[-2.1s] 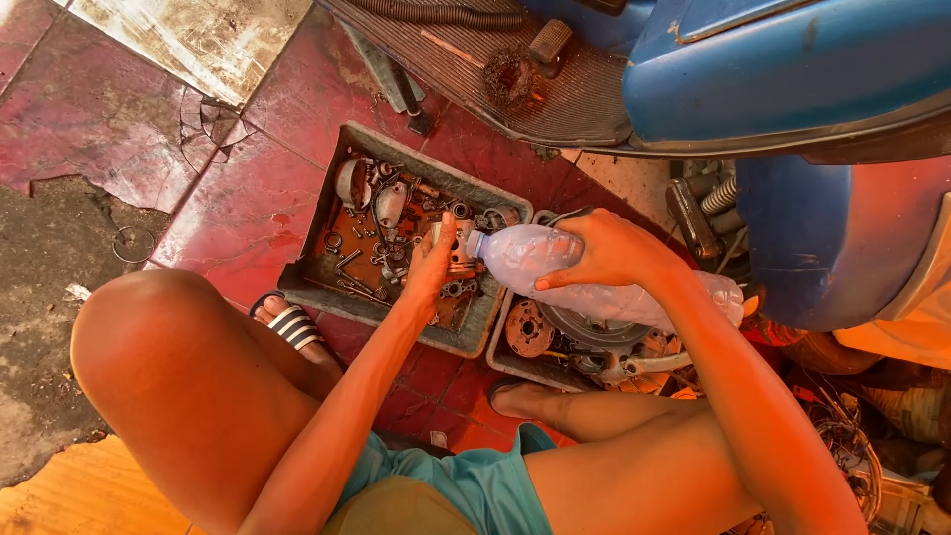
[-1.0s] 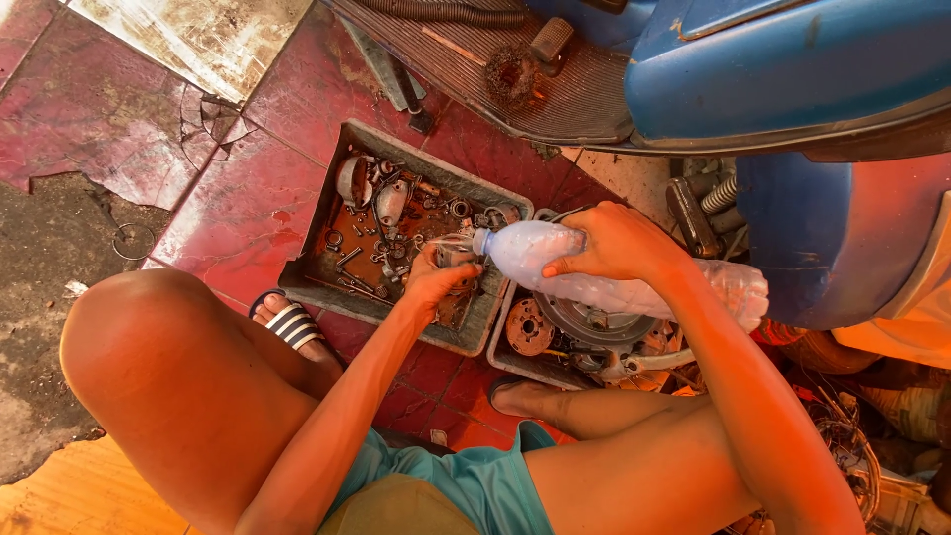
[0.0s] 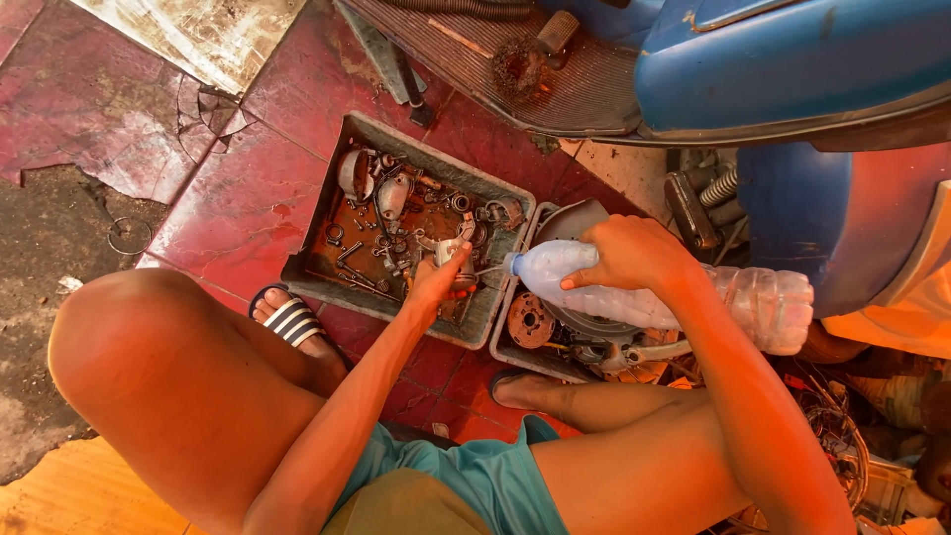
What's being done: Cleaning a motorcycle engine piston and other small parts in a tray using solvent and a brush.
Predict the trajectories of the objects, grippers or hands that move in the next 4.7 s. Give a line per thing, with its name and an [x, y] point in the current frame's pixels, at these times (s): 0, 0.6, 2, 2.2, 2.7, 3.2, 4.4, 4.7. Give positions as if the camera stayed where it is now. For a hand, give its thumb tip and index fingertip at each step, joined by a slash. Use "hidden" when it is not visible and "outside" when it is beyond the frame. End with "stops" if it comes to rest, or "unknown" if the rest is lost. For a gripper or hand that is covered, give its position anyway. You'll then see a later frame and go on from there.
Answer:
clear plastic bottle: [657, 293] [522, 267] [218, 169] [231, 185] [239, 188] stops
metal engine piston: [455, 265] [432, 210] [230, 234] [248, 242] [330, 245] [401, 249] [433, 289] [433, 278]
paintbrush with orange-tipped handle: hidden hidden [376, 301] [376, 301] [389, 297] [451, 258] [515, 316] [523, 306]
left hand: [468, 244]/[452, 260] [462, 195]/[442, 191] [243, 203]/[231, 224] [265, 211]/[249, 229] [342, 220]/[334, 234] [416, 220]/[402, 234] [432, 252]/[435, 229] [446, 246]/[447, 255]
right hand: [568, 285]/[588, 254] [510, 296]/[511, 231] [210, 202]/[229, 145] [236, 222]/[244, 175] [415, 307]/[390, 292] [457, 252]/[453, 249] [517, 284]/[502, 280] [538, 277]/[513, 257]

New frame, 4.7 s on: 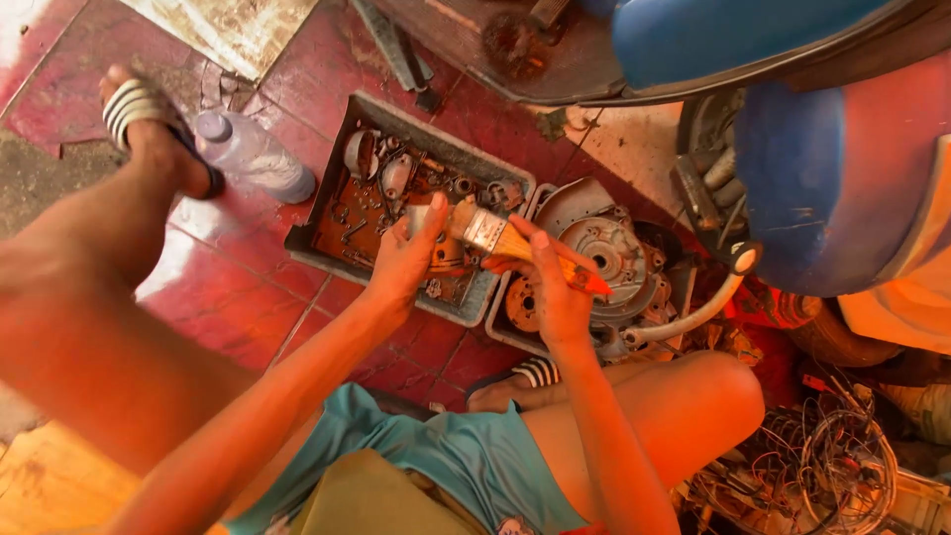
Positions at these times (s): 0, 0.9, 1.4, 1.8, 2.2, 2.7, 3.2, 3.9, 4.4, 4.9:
metal engine piston: [435, 238] [439, 233] [440, 254] [441, 258] [441, 256] [439, 234] [452, 228] [445, 233] stops
paintbrush with orange-tipped handle: [520, 245] [512, 236] [505, 240] [498, 238] [495, 249] [500, 247] [508, 240] [511, 258] [518, 254] [525, 254]
left hand: [449, 201]/[451, 219] [413, 184]/[433, 192] [422, 210]/[424, 241] [437, 214]/[428, 255] [431, 214]/[436, 248] [431, 202]/[403, 217] [440, 216]/[438, 222] [443, 210]/[447, 195] [453, 208]/[455, 189] [453, 209]/[459, 203]
right hand: [540, 234]/[516, 216] [514, 237]/[496, 226] [504, 243]/[486, 227] [492, 240]/[475, 228] [482, 247]/[463, 246] [505, 246]/[485, 234] [503, 254]/[494, 235] [496, 258]/[482, 258] [513, 249]/[493, 250] [521, 253]/[500, 253]

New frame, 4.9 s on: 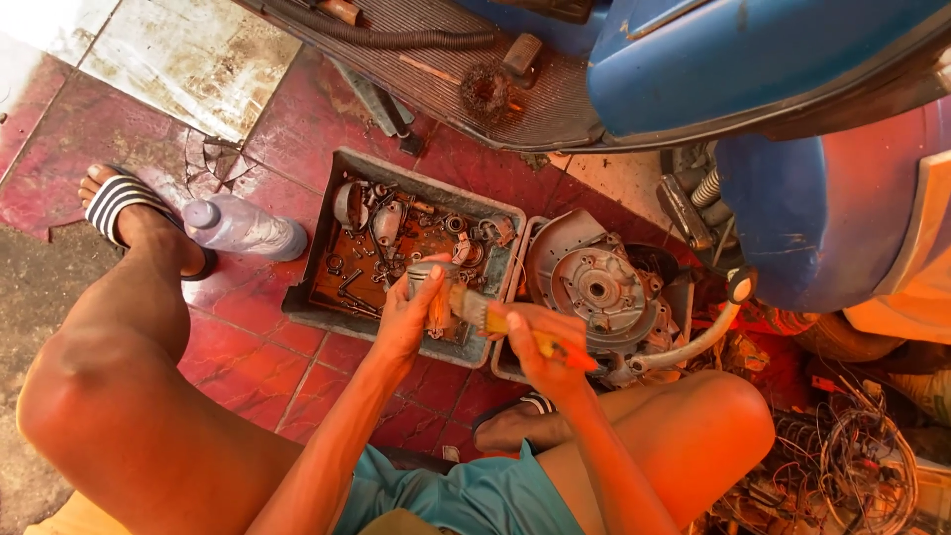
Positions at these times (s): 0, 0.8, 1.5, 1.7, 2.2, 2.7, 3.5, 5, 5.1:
metal engine piston: [432, 290] [453, 293] [458, 301] [461, 301] [458, 298] [456, 300] [456, 306] stops
paintbrush with orange-tipped handle: [517, 327] [520, 320] [526, 305] [531, 305] [518, 309] [515, 316] [529, 309] [518, 316] [526, 311]
left hand: [444, 269]/[450, 258] [455, 263]/[455, 253] [447, 262]/[462, 266] [448, 265]/[466, 268] [437, 264]/[465, 274] [436, 261]/[458, 269] [439, 260]/[464, 282] [429, 262]/[450, 281] [436, 267]/[454, 287]
right hand: [515, 310]/[495, 311] [518, 301]/[499, 297] [531, 287]/[503, 290] [537, 287]/[511, 286] [499, 288]/[486, 294] [510, 296]/[489, 302] [535, 290]/[512, 294] [514, 292]/[498, 299] [518, 291]/[497, 295]

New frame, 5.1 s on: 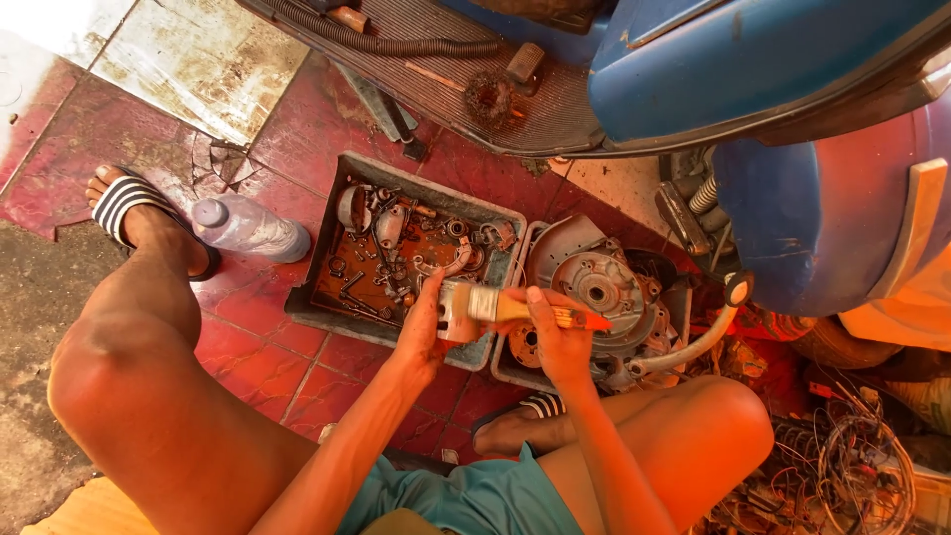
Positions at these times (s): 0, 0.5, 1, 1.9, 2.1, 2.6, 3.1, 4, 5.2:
paintbrush with orange-tipped handle: [529, 309] [523, 308] [516, 316] [518, 320] [522, 320] [516, 328] [522, 324] [525, 316] [526, 311]
left hand: [441, 267]/[458, 287] [432, 263]/[461, 281] [440, 267]/[467, 292] [436, 268]/[457, 293] [434, 266]/[471, 287] [424, 257]/[464, 284] [435, 260]/[458, 285] [435, 266]/[459, 287] [426, 267]/[456, 290]
right hand: [522, 290]/[501, 294] [519, 288]/[497, 291] [509, 295]/[497, 306] [510, 307]/[504, 300] [525, 299]/[507, 302] [515, 305]/[499, 315] [515, 303]/[500, 313] [526, 296]/[512, 302] [525, 295]/[512, 295]

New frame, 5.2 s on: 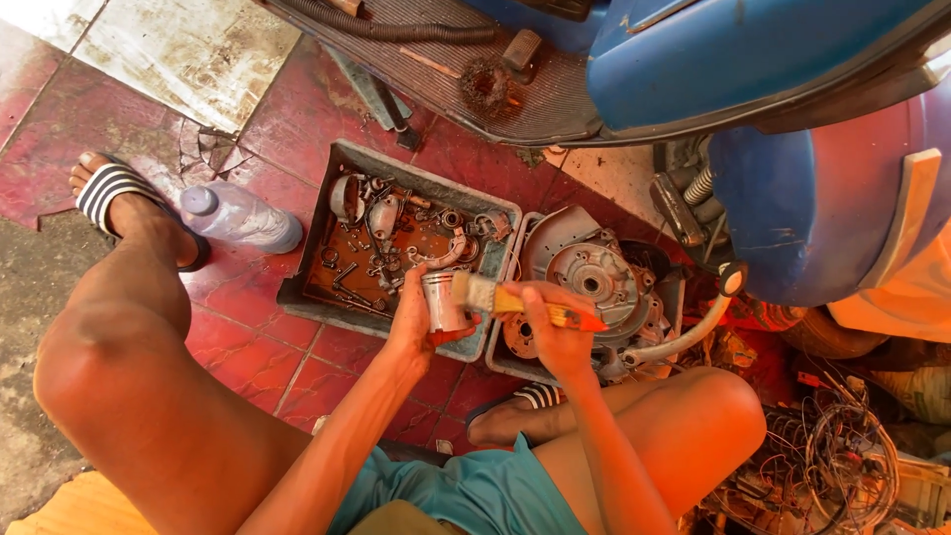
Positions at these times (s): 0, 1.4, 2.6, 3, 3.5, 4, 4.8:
right hand: [525, 287]/[511, 287] [531, 284]/[509, 287] [532, 288]/[511, 292] [523, 297]/[512, 305] [531, 295]/[516, 305] [530, 293]/[520, 304] [540, 290]/[520, 293]

